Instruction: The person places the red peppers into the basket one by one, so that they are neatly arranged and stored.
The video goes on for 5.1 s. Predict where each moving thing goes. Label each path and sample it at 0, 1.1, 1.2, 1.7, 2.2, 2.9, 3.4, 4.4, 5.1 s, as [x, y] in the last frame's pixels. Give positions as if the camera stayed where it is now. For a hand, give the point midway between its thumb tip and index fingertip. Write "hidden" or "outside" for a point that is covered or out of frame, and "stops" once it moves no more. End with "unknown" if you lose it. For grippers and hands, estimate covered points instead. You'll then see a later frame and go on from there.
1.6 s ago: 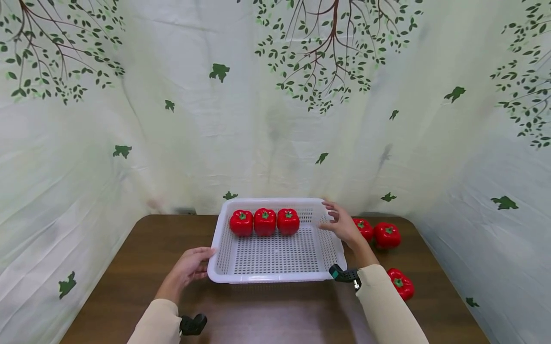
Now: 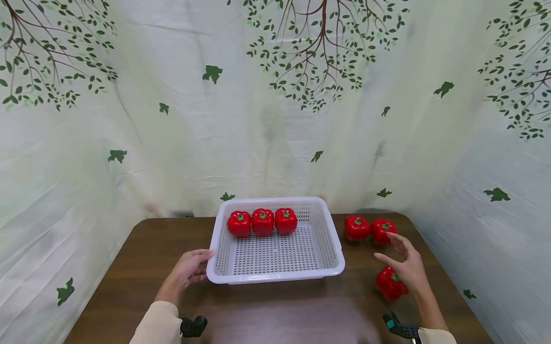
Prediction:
red bell pepper: [391, 284] [393, 280] [393, 280] [394, 280] [387, 269] [368, 244] [334, 225] [282, 226] [257, 231]
right hand: [374, 242] [383, 271] [384, 273] [383, 274] [377, 263] [358, 237] [325, 222] [271, 223] [249, 228]

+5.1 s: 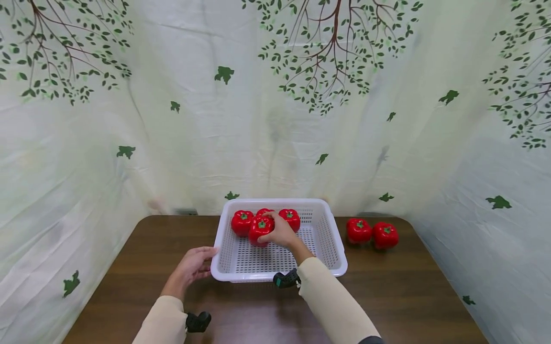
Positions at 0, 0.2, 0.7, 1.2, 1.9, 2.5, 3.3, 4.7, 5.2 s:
red bell pepper: [262, 230] [257, 235] [244, 241] [240, 243] stops
right hand: [253, 227] [249, 231] [236, 237] [233, 239] [241, 239] [265, 238] [303, 231] [380, 224] [379, 226]

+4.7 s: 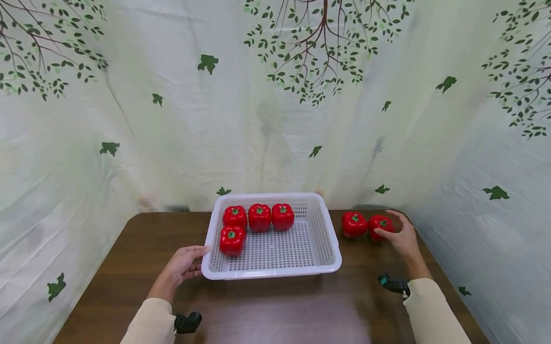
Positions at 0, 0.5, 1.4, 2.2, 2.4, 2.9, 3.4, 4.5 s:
red bell pepper: [381, 227] [381, 227] [383, 229] [385, 237] [385, 237] [383, 238] [370, 231] [320, 223]
right hand: [374, 219] [374, 220] [375, 229] [380, 235] [380, 233] [378, 233] [366, 228] [315, 221]

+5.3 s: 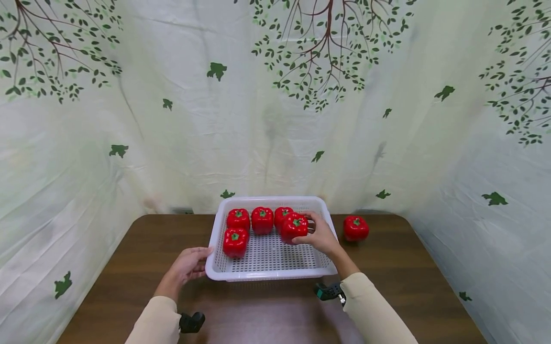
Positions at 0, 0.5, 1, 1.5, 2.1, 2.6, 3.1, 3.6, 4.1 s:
red bell pepper: [294, 228] [284, 227] [274, 231] [266, 236] [265, 241] stops
right hand: [288, 225] [278, 224] [268, 227] [261, 235] [258, 239] [260, 238] [274, 230] [300, 218] [327, 213]

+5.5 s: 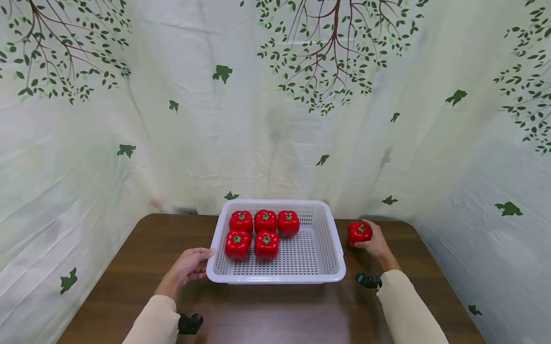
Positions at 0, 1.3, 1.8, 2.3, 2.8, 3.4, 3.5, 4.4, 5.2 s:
red bell pepper: [360, 233] [358, 237] [360, 233] [361, 223] [343, 222] [317, 230] [314, 232] [300, 239] [295, 242]
right hand: [352, 232] [350, 237] [353, 229] [356, 219] [337, 219] [310, 228] [308, 229] [292, 236] [288, 241]

